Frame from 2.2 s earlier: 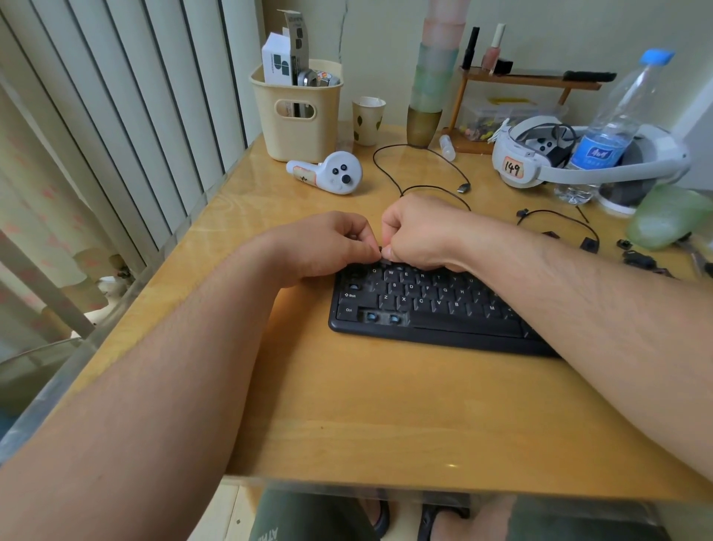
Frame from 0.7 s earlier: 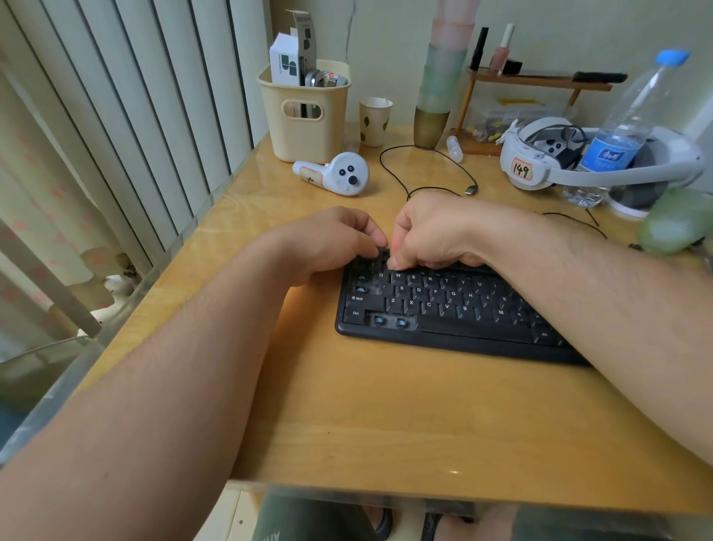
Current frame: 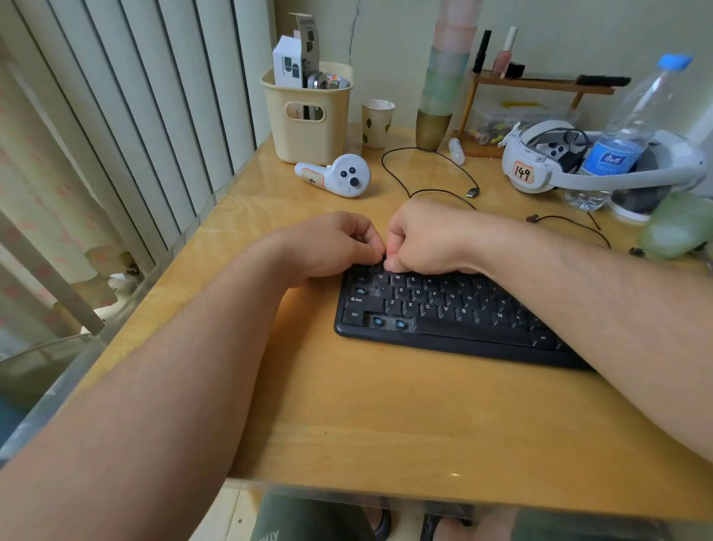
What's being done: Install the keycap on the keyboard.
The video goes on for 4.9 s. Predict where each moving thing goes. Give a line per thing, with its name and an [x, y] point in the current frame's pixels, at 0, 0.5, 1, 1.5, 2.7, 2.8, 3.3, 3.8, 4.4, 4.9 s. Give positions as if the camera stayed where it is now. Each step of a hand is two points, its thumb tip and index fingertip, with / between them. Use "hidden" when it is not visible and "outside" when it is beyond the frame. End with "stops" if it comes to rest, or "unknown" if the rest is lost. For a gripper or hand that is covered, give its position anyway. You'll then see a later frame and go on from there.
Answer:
small black keycap: [384, 257] [383, 257] hidden hidden [384, 263] [384, 262] [395, 241] [393, 240] [398, 233] [395, 240]
left hand: [374, 259]/[381, 258] [372, 257]/[380, 258] [380, 259]/[381, 251] [378, 257]/[379, 254] [375, 255]/[384, 258] [375, 255]/[384, 258] [397, 257]/[387, 244] [395, 252]/[388, 246] [397, 244]/[389, 238] [392, 250]/[385, 250]
right hand: [385, 264]/[394, 263] [385, 262]/[400, 256] [394, 269]/[380, 265] [397, 268]/[390, 267] [388, 262]/[388, 266] [387, 262]/[387, 263] [399, 235]/[398, 234] [394, 249]/[395, 235] [399, 244]/[395, 227] [395, 250]/[389, 236]

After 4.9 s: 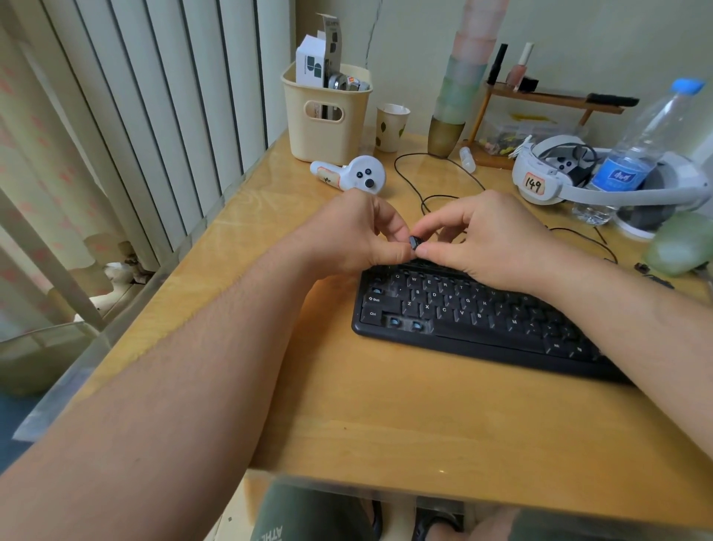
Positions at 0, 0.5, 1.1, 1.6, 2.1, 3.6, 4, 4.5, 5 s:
small black keycap: [414, 242] [418, 251] [405, 263] [403, 267] [404, 270] [398, 259] [399, 258] [397, 262] [405, 270]
left hand: [410, 252]/[403, 251] [380, 232]/[398, 227] [377, 234]/[395, 226] [379, 237]/[397, 229] [378, 241]/[398, 235] [392, 263]/[399, 251] stops
right hand: [414, 251]/[409, 237] [421, 254]/[411, 242] [410, 271]/[401, 262] [406, 273]/[394, 263] [413, 266]/[396, 268] [405, 266]/[398, 268] [405, 268]/[399, 270] [400, 270]/[398, 263] [401, 264]/[401, 237]

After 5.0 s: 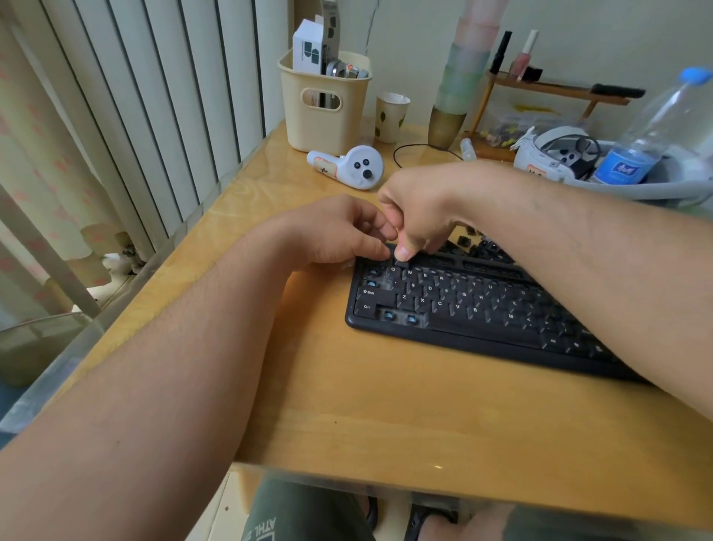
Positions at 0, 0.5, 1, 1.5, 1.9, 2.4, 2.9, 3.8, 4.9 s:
left hand: [386, 256]/[391, 241] [392, 256]/[396, 252] [390, 252]/[390, 251] [391, 250]/[391, 250] [403, 248]/[393, 248] [410, 245]/[399, 231] [391, 235]/[391, 225] [414, 245]/[405, 237] [411, 253]/[408, 241]
right hand: [397, 256]/[397, 229] [400, 261]/[404, 238] [396, 261]/[404, 253] [396, 264]/[414, 255] [403, 262]/[422, 249] [460, 218]/[476, 215] [433, 264]/[397, 254] [500, 214]/[480, 214] [504, 234]/[478, 230]

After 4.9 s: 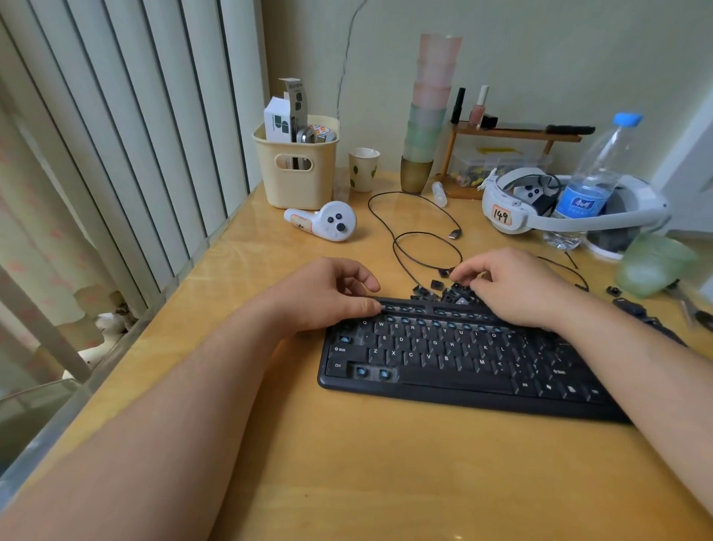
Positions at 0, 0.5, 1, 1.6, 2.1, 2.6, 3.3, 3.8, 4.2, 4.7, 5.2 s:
black Caps Lock keycap: [421, 292] [412, 274] [402, 253] [403, 261] [399, 281] [389, 274] [342, 324] [345, 332] [346, 334] [345, 332] [344, 338]
left hand: [381, 305]/[378, 292] [375, 273]/[370, 272] [402, 268]/[392, 240] [407, 284]/[390, 247] [406, 298]/[393, 274] [381, 285]/[378, 270] [331, 325]/[337, 320] [331, 331]/[338, 322] [330, 331]/[340, 319] [330, 329]/[340, 317] [329, 333]/[340, 326]
right hand: [472, 277]/[447, 275] [408, 291]/[404, 281] [405, 252]/[390, 240] [409, 254]/[389, 239] [401, 262]/[399, 248] [395, 284]/[392, 265] [345, 320]/[338, 320] [351, 325]/[342, 324] [352, 329]/[341, 325] [353, 325]/[346, 325] [354, 334]/[345, 335]

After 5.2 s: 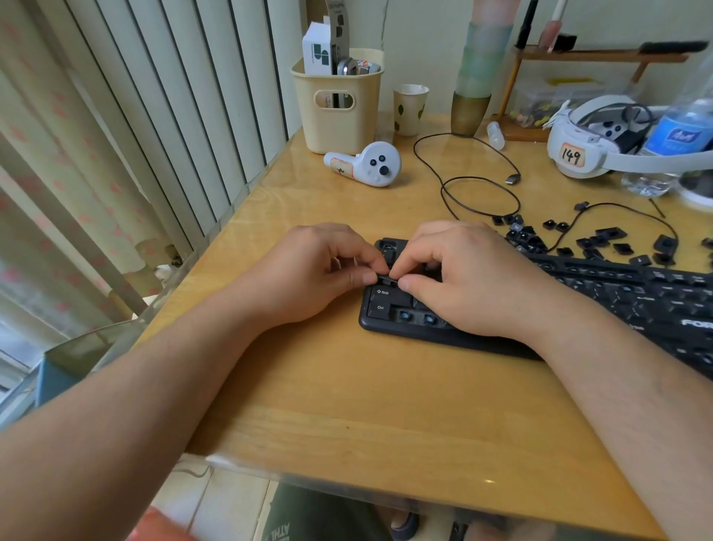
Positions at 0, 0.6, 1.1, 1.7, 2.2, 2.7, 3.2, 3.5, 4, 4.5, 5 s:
black Tab keycap: hidden hidden hidden hidden [470, 245] [470, 245] [468, 231] [467, 222] [464, 206] [466, 199] [459, 197]
left hand: [371, 276]/[383, 270] [378, 274]/[386, 260] [375, 278]/[383, 274] [387, 260]/[386, 263] [402, 235]/[379, 242] [473, 230]/[461, 231] [488, 225]/[466, 227] [462, 220]/[463, 215] [460, 221]/[461, 197] [455, 210]/[460, 185] [456, 200]/[457, 186]
right hand: [398, 278]/[388, 278] [399, 279]/[385, 282] [426, 274]/[381, 273] [445, 242]/[398, 240] [535, 217]/[518, 214] [497, 238]/[506, 243] [504, 230]/[500, 232] [506, 215]/[503, 223] [471, 210]/[454, 186] [473, 208]/[467, 189] [469, 200]/[457, 176]

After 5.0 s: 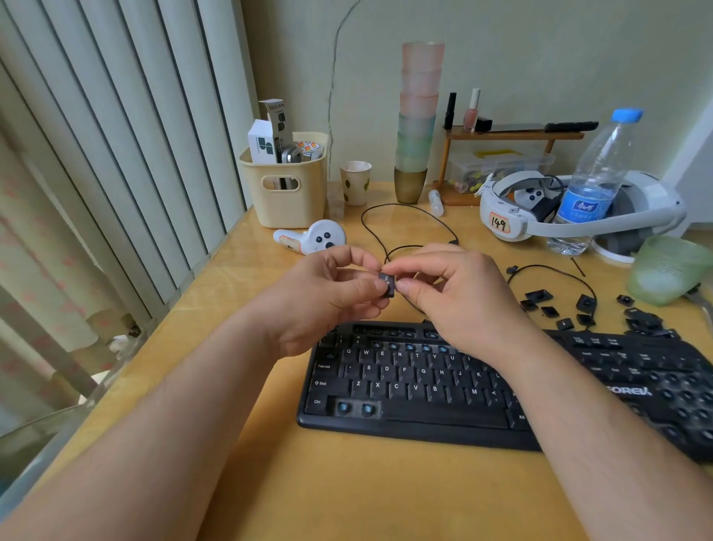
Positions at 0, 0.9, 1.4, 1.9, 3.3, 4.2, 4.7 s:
black Tab keycap: [387, 284] [325, 335] [325, 335] [331, 338] [330, 349] [328, 352] [327, 356]
left hand: [383, 288]/[385, 272] [317, 339]/[320, 338] [313, 339]/[321, 334] [308, 331]/[315, 325] [326, 333]/[317, 339] [328, 331]/[309, 340] [336, 345]/[318, 334]
right hand: [398, 284]/[383, 264] [330, 331]/[331, 331] [330, 333]/[331, 337] [335, 344]/[333, 331] [335, 334]/[336, 343] [337, 329]/[351, 335] [423, 271]/[426, 272]

